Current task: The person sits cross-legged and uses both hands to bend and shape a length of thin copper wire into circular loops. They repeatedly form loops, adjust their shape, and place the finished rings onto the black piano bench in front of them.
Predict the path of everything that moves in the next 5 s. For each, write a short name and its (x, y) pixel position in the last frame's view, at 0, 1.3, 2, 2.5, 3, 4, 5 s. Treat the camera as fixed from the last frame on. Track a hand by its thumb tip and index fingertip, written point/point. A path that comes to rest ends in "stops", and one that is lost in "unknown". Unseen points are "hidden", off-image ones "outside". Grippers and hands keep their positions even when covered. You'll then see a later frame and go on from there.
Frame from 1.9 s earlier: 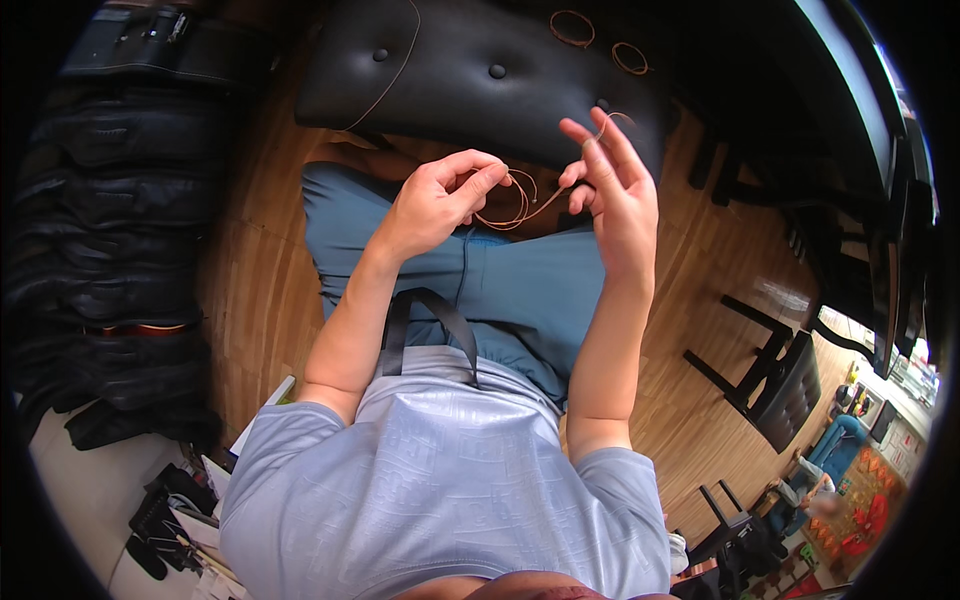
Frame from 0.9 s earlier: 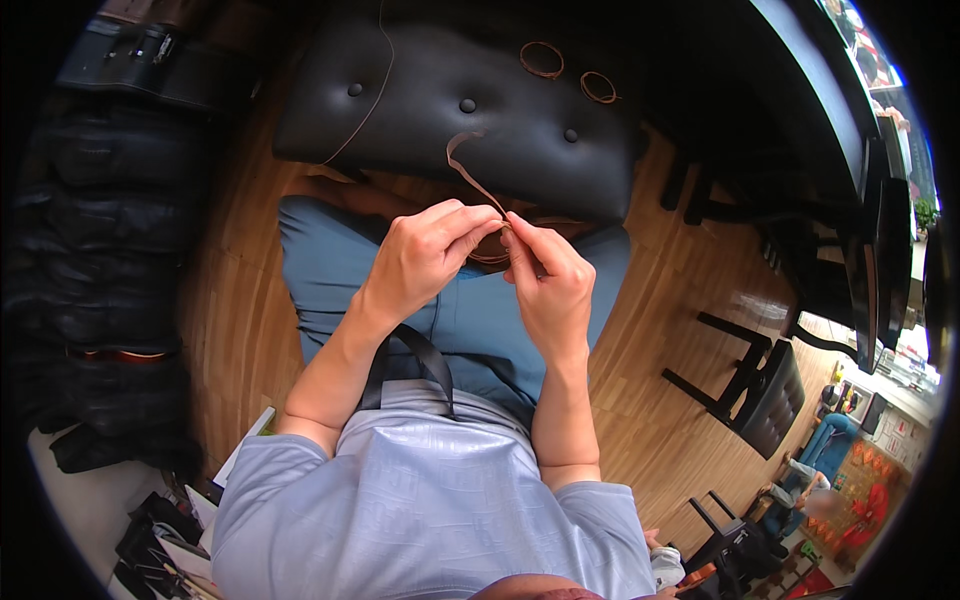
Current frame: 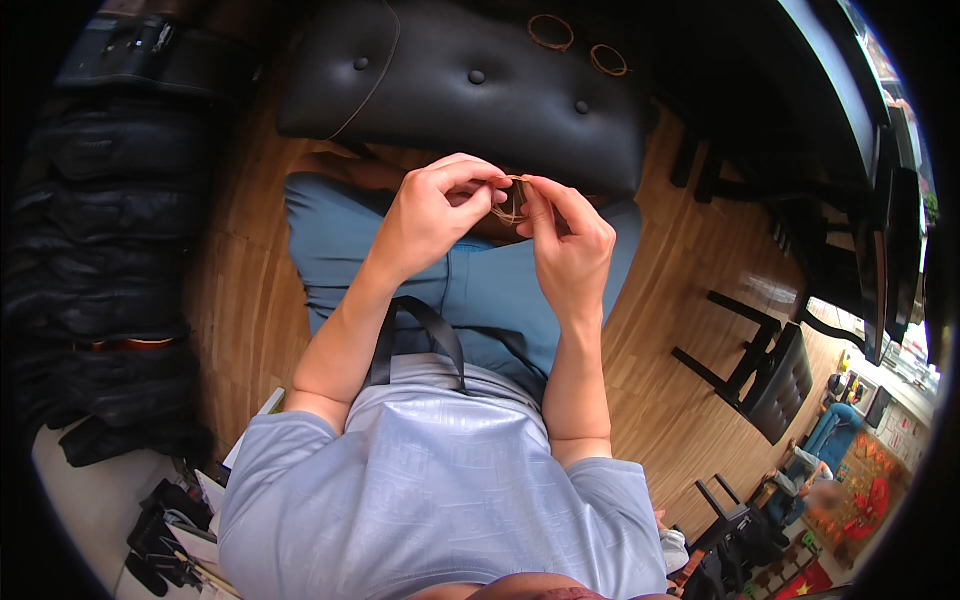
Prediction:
thin copper wire: (510, 199) (515, 173) (509, 170) (506, 173) (513, 173) (494, 155) (500, 185)
left hand: (491, 191)/(507, 173) (486, 173)/(483, 141) (476, 173)/(497, 161) (493, 190)/(495, 160) (481, 206)/(495, 175) (462, 146)/(478, 144) (480, 167)/(490, 170)
right hand: (531, 191)/(529, 179) (539, 172)/(532, 165) (532, 170)/(525, 161) (531, 174)/(530, 161) (535, 171)/(534, 160) (519, 177)/(502, 175) (520, 181)/(520, 159)

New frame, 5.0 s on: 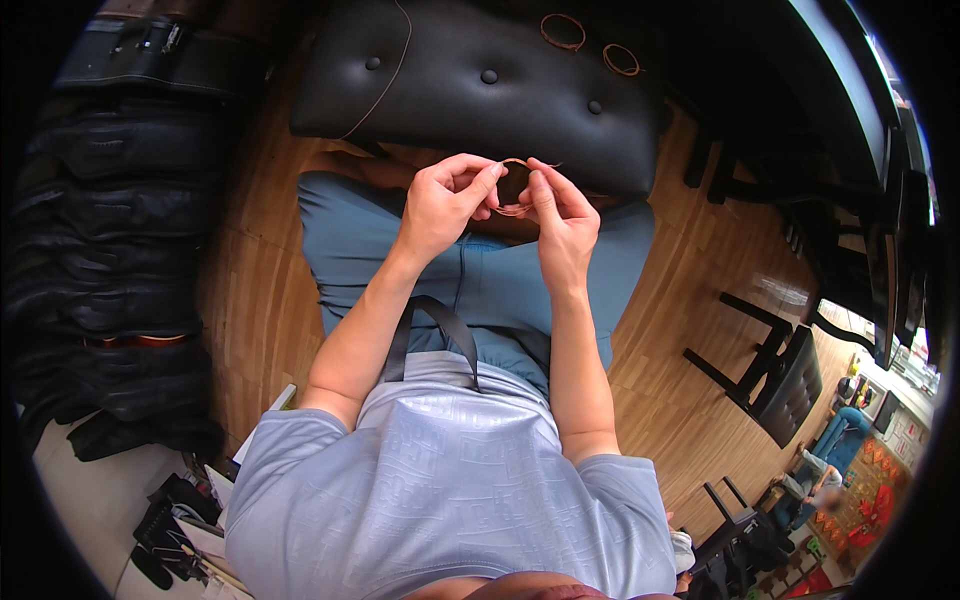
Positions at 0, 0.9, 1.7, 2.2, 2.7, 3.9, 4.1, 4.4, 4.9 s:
thin copper wire: (513, 184) (522, 177) (509, 194) (513, 194) (513, 194) (513, 201) (506, 190) (507, 131) (503, 26)
left hand: (494, 167)/(503, 170) (499, 170)/(506, 160) (505, 177)/(515, 157) (503, 176)/(508, 170) (505, 185)/(505, 171) (507, 185)/(520, 184) (504, 178)/(505, 164) (488, 117)/(491, 111) (485, 7)/(478, 17)
right hand: (533, 181)/(534, 158) (554, 173)/(545, 164) (524, 193)/(519, 187) (535, 184)/(531, 170) (531, 182)/(536, 168) (535, 185)/(522, 184) (528, 184)/(522, 173) (561, 136)/(554, 129) (582, 96)/(578, 97)

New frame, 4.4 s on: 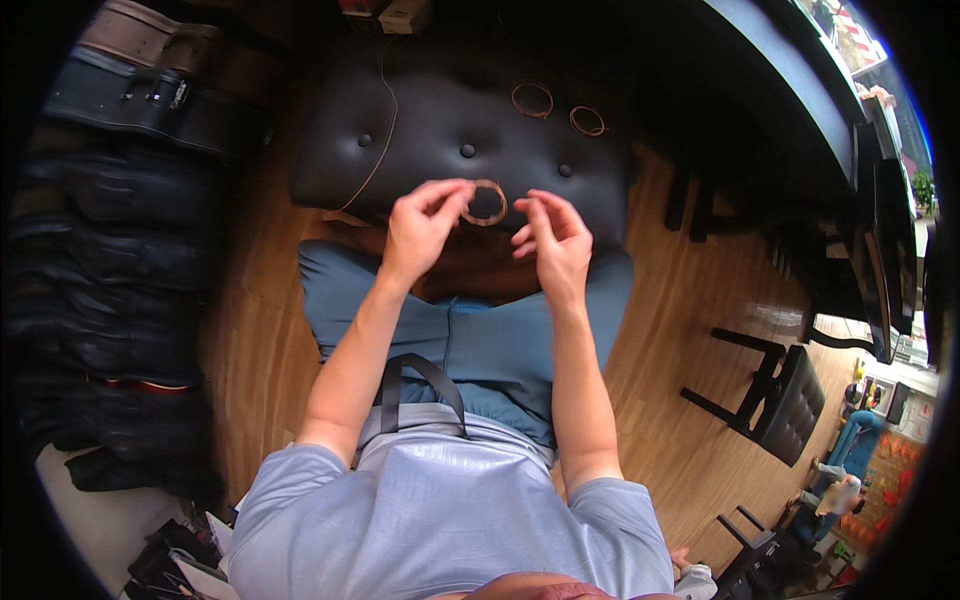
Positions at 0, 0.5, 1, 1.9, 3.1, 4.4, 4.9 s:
thin copper wire: (483, 202) (477, 101) stops
thin copper wire: (393, 123) (393, 123) (378, 96) (403, 224) (523, 271) (530, 254) (478, 312)
left hand: (467, 190)/(470, 183) (462, 82)/(456, 91) (365, 49)/(360, 48) (370, 190)/(386, 186) (492, 268)/(499, 251) (502, 280)/(511, 272) (469, 313)/(474, 299)
right hand: (532, 203)/(527, 196) (551, 162)/(548, 163) (545, 159)/(538, 166) (433, 237)/(421, 221) (572, 281)/(561, 321) (574, 264)/(541, 233) (492, 318)/(479, 328)

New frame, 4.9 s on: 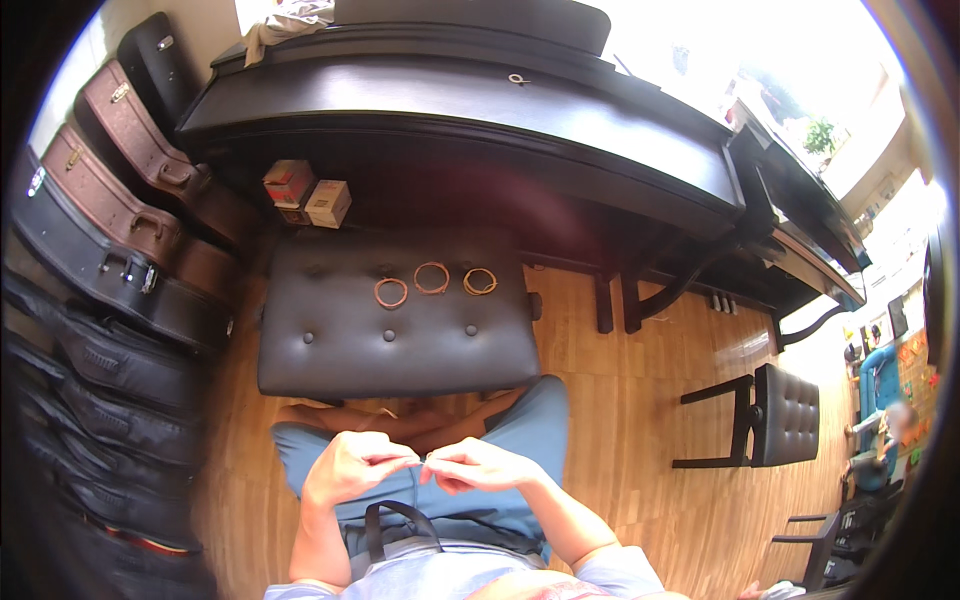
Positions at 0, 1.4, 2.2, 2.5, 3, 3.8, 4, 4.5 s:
thin copper wire: (420, 462) (408, 433) (411, 423) (411, 420) (412, 425) (415, 427) (411, 429) (419, 437)
left hand: (413, 464)/(414, 453) (415, 432)/(417, 436) (402, 403)/(404, 418) (399, 403)/(403, 422) (400, 405)/(401, 429) (409, 414)/(414, 426) (406, 413)/(412, 420) (409, 413)/(414, 431)
right hand: (432, 464)/(426, 474) (422, 426)/(419, 440) (423, 430)/(416, 413) (430, 421)/(424, 407) (434, 417)/(435, 405) (427, 423)/(421, 410) (424, 431)/(417, 421) (435, 438)/(426, 432)

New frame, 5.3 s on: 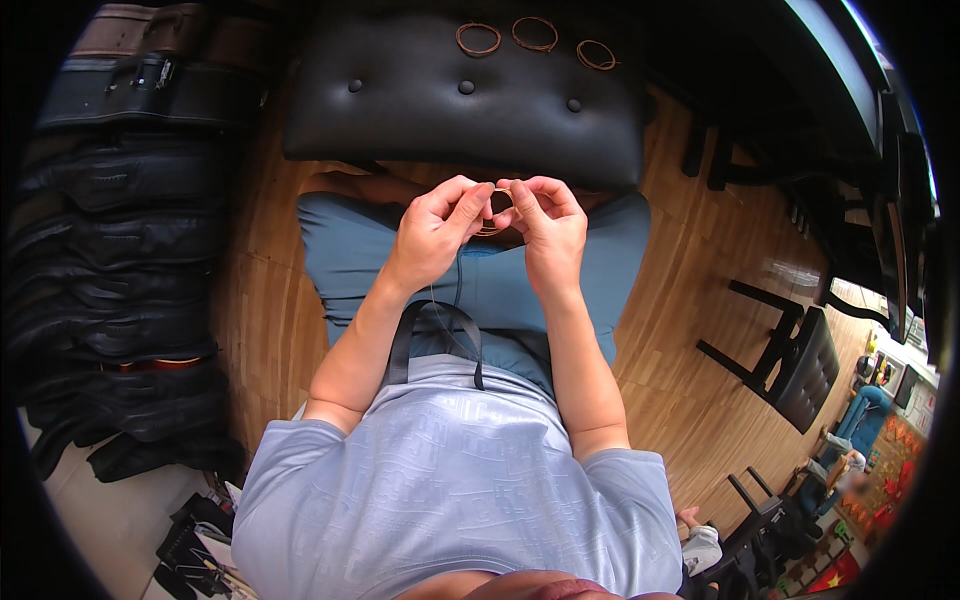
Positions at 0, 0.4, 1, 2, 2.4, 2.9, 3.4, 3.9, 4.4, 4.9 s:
thin copper wire: (492, 210) (483, 213) (483, 212) (481, 202) (473, 170) (427, 128) (363, 133) (452, 165) (477, 189) (479, 198)
left hand: (484, 189)/(487, 213) (481, 181)/(486, 203) (476, 178)/(483, 198) (462, 181)/(477, 185) (436, 150)/(461, 153) (376, 122)/(400, 116) (301, 137)/(336, 119) (408, 153)/(436, 151) (437, 167)/(463, 172) (454, 175)/(476, 178)
right hand: (517, 183)/(510, 177) (503, 197)/(491, 188) (515, 197)/(504, 176) (512, 193)/(507, 168) (566, 177)/(552, 152) (403, 294)/(385, 287) (488, 197)/(471, 170) (635, 173)/(609, 149) (515, 199)/(504, 190) (493, 226)/(507, 167)

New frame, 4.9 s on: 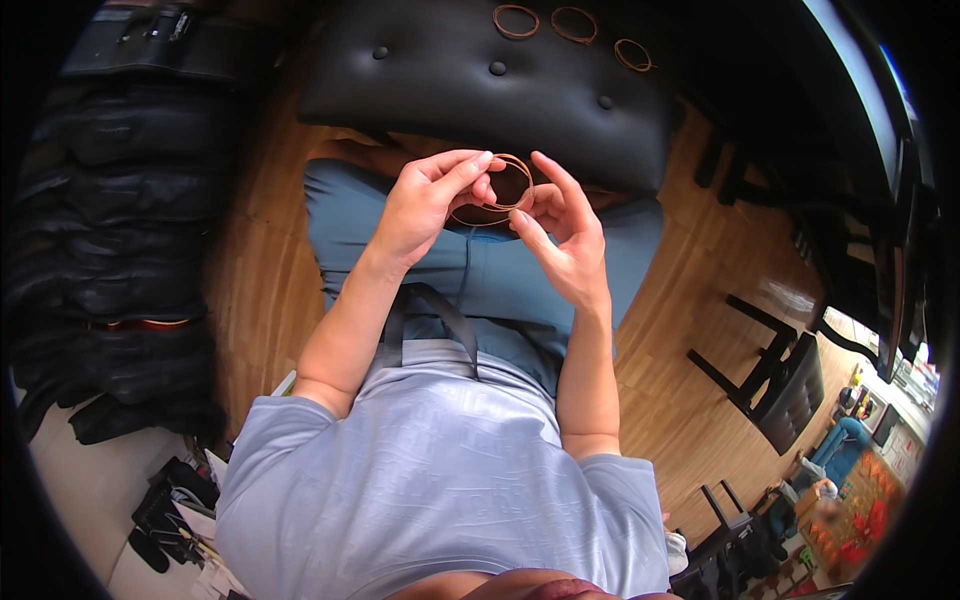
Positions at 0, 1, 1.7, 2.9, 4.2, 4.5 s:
thin copper wire: (502, 184) (493, 196) (491, 187) (485, 172) (505, 212) (500, 210)
left hand: (479, 157)/(501, 163) (484, 166)/(499, 176) (483, 161)/(494, 169) (476, 150)/(488, 154) (507, 190)/(513, 199) (500, 186)/(506, 197)
right hand: (514, 215)/(535, 157) (605, 182)/(593, 172) (603, 201)/(587, 191) (599, 208)/(582, 196) (546, 192)/(544, 183) (630, 180)/(621, 166)

